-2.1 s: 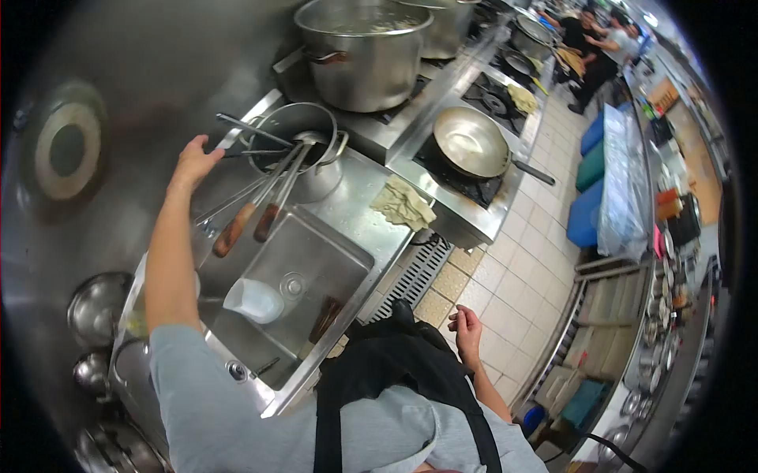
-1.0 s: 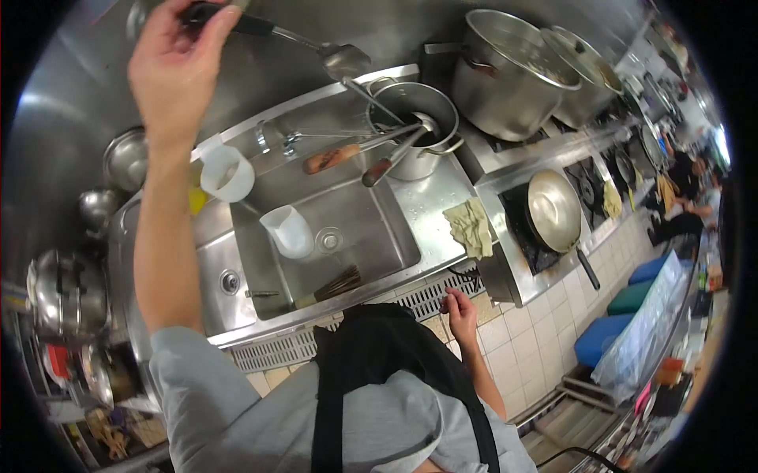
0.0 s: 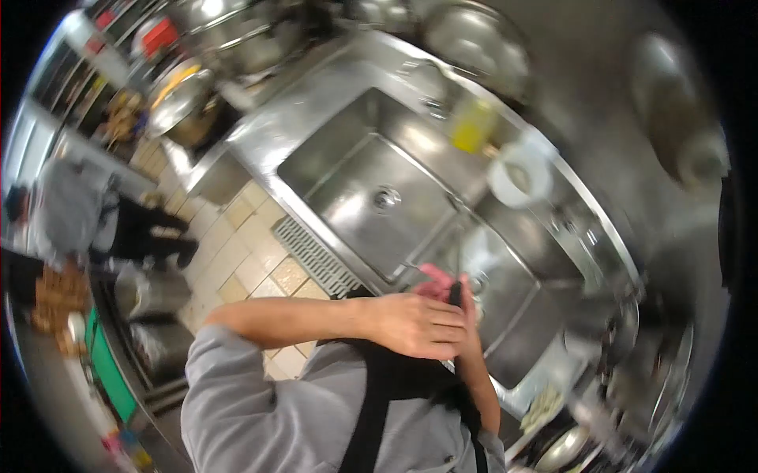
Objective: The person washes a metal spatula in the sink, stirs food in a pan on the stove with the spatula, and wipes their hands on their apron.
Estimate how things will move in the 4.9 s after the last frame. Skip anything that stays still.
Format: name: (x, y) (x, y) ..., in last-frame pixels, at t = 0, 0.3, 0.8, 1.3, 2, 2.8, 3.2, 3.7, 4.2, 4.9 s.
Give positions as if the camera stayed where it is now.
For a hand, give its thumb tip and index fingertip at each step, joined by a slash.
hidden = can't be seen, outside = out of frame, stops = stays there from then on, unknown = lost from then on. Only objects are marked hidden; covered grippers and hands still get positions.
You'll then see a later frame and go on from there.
long metal spatula with black handle: (458, 258) (423, 185) (428, 219) (424, 185) (396, 153) (398, 143) (384, 127) (403, 127) (410, 149) (423, 220)
left hand: (443, 347)/(455, 341) (401, 242)/(416, 230) (421, 87)/(419, 88) (430, 91)/(432, 111) (392, 104)/(400, 105) (405, 92)/(408, 94) (380, 114)/(384, 105) (407, 104)/(418, 97) (399, 92)/(400, 94) (430, 94)/(431, 105)
right hand: (465, 273)/(424, 270) (425, 222)/(416, 222) (433, 249)/(428, 247) (421, 209)/(419, 205) (388, 171)/(393, 164) (399, 186)/(407, 172) (395, 86)/(394, 86) (423, 166)/(434, 156) (419, 198)/(428, 183) (429, 267)/(437, 254)

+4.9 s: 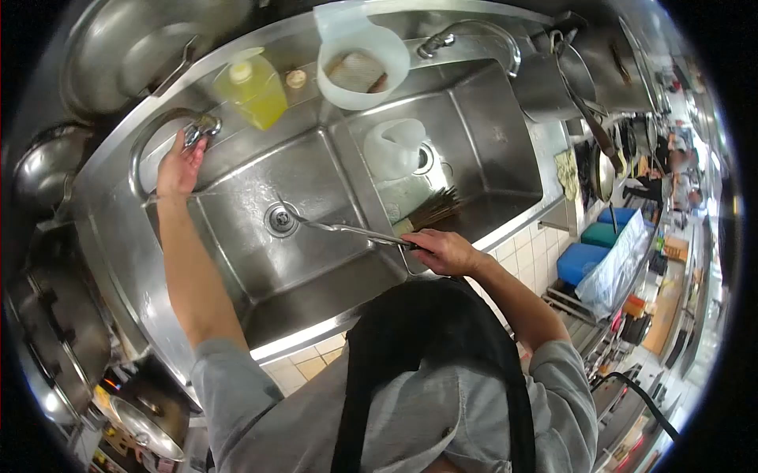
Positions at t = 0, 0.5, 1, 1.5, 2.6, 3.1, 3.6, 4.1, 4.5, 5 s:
long metal spatula with black handle: (355, 231) (400, 231) (458, 242) (454, 246) (318, 437) (286, 445) (249, 448) (234, 456) (221, 468) (218, 456)
left hand: (180, 131)/(194, 133) (187, 137)/(180, 136) (212, 263)/(194, 254) (348, 416)/(330, 428) (411, 427)/(406, 427) (405, 439)/(401, 439) (390, 433)/(391, 432) (363, 437)/(366, 433) (322, 465)/(323, 463) (328, 469)/(332, 466)
right hand: (418, 256)/(405, 236) (448, 270)/(441, 247) (487, 284)/(483, 265) (495, 277)/(486, 263) (372, 430)/(358, 425) (323, 441)/(311, 435) (268, 441)/(261, 436) (255, 455)/(247, 449) (247, 472)/(238, 469) (237, 456)/(234, 452)

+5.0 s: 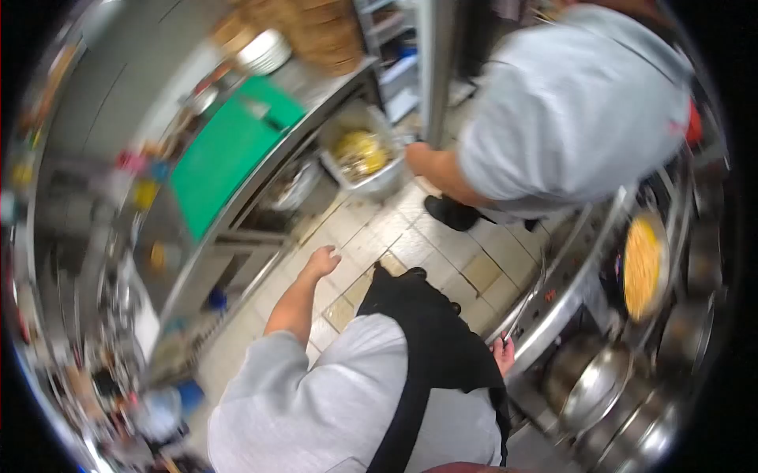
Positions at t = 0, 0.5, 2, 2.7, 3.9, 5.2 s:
long metal spatula with black handle: (527, 302) hidden (553, 289) (616, 285) (642, 240) (653, 255)
left hand: (338, 259)/(331, 249) (328, 357)/(324, 353) (338, 237)/(334, 245) (449, 180)/(437, 185) (488, 114)/(480, 120) (473, 129)/(463, 135)
right hand: (497, 338)/(500, 332) (502, 307)/(500, 308) (510, 326)/(518, 319) (583, 306)/(588, 300) (631, 247)/(624, 249) (640, 261)/(633, 264)

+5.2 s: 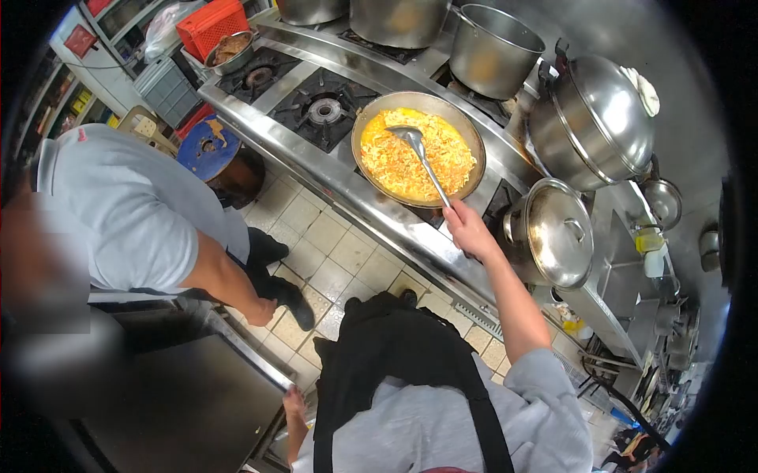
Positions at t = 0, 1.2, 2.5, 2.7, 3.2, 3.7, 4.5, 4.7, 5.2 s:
long metal spatula with black handle: (432, 175) (445, 220) (370, 132) (364, 150) (459, 183) (494, 283) outside outside (538, 451)
left hand: (293, 381)/(300, 387) (332, 351)/(331, 352) (265, 249)/(268, 252) (271, 258)/(271, 266) (297, 212)/(290, 220) (350, 230)/(339, 230) (447, 334)/(436, 327) (453, 340)/(441, 336) (526, 346)/(514, 346)
right hand: (445, 211)/(444, 214) (462, 268)/(467, 247) (386, 209)/(392, 197) (386, 209)/(393, 195) (457, 250)/(466, 239) (443, 332)/(456, 330) outside outside (525, 452)/(524, 450)

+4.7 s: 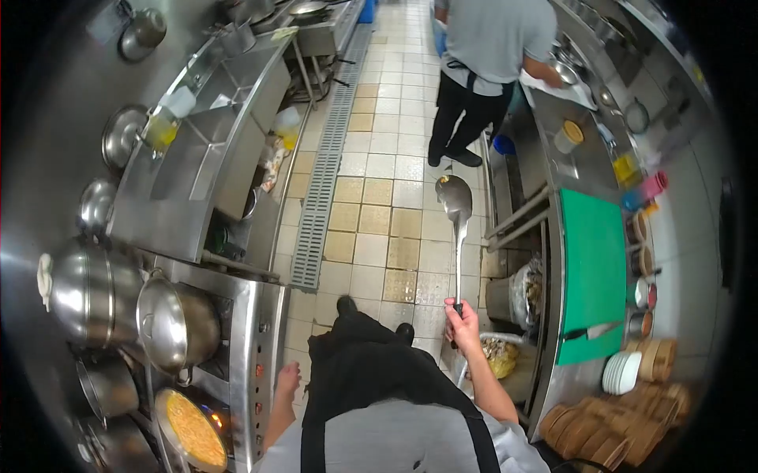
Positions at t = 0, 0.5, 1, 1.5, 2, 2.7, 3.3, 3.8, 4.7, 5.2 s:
long metal spatula with black handle: (458, 258) (378, 162) (394, 122) (386, 79) (348, 60) (344, 53) (344, 52) (343, 53) (342, 56) (336, 56)
pale yellow-green cloth: hidden (284, 32) (284, 32) (284, 32) (284, 32) (284, 32) (278, 46) (270, 43) hidden hidden
left hand: (294, 361)/(300, 367) (279, 257)/(287, 265) (268, 135)/(270, 142) (270, 83)/(270, 88) (260, 47)/(258, 49) (248, 30)/(240, 29) (277, 41)/(277, 40) (267, 35)/(267, 35) (264, 90)/(270, 96) (266, 64)/(271, 73)
right hand: (448, 309)/(447, 305) (379, 192)/(379, 193) (389, 139)/(389, 142) (387, 90)/(391, 91) (350, 69)/(352, 72) (335, 58)/(337, 62) (335, 57)/(338, 61) (331, 58)/(334, 63) (330, 63)/(332, 66) (324, 64)/(326, 66)

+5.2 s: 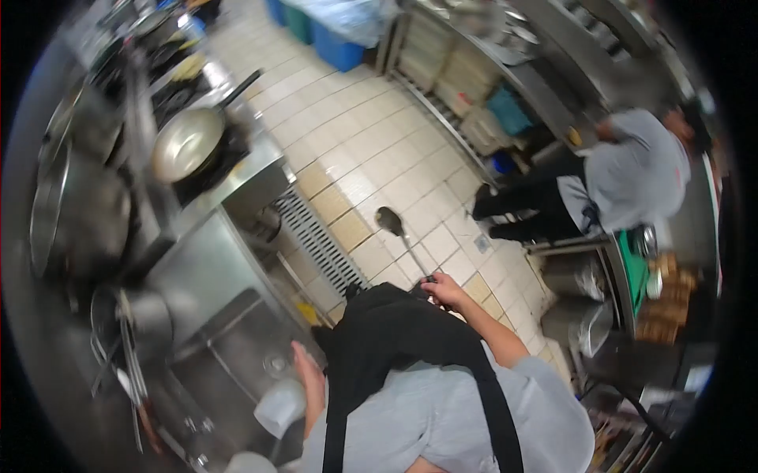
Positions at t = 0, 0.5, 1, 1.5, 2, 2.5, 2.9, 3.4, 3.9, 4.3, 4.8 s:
long metal spatula with black handle: (411, 251) (406, 248) (456, 257) (503, 304) (545, 332) (567, 342) (565, 364) (582, 378) (575, 376) (606, 375) (594, 373)
left hand: (292, 342)/(300, 336) (294, 349)/(304, 348) (237, 245)/(230, 240) (347, 243)/(331, 236) (436, 287)/(431, 282) (485, 224)/(481, 219) (591, 245)/(586, 241) (548, 278)/(541, 277) (571, 280)/(566, 276) (599, 281)/(594, 278) (592, 261)/(587, 254)
right hand: (423, 287)/(424, 286) (422, 281)/(420, 279) (453, 292)/(454, 294) (492, 324)/(489, 331) (534, 342)/(532, 346) (557, 345)/(555, 346) (556, 361)/(556, 362) (576, 377)/(576, 378) (568, 378)/(566, 380) (603, 373)/(602, 374) (589, 374)/(590, 374)

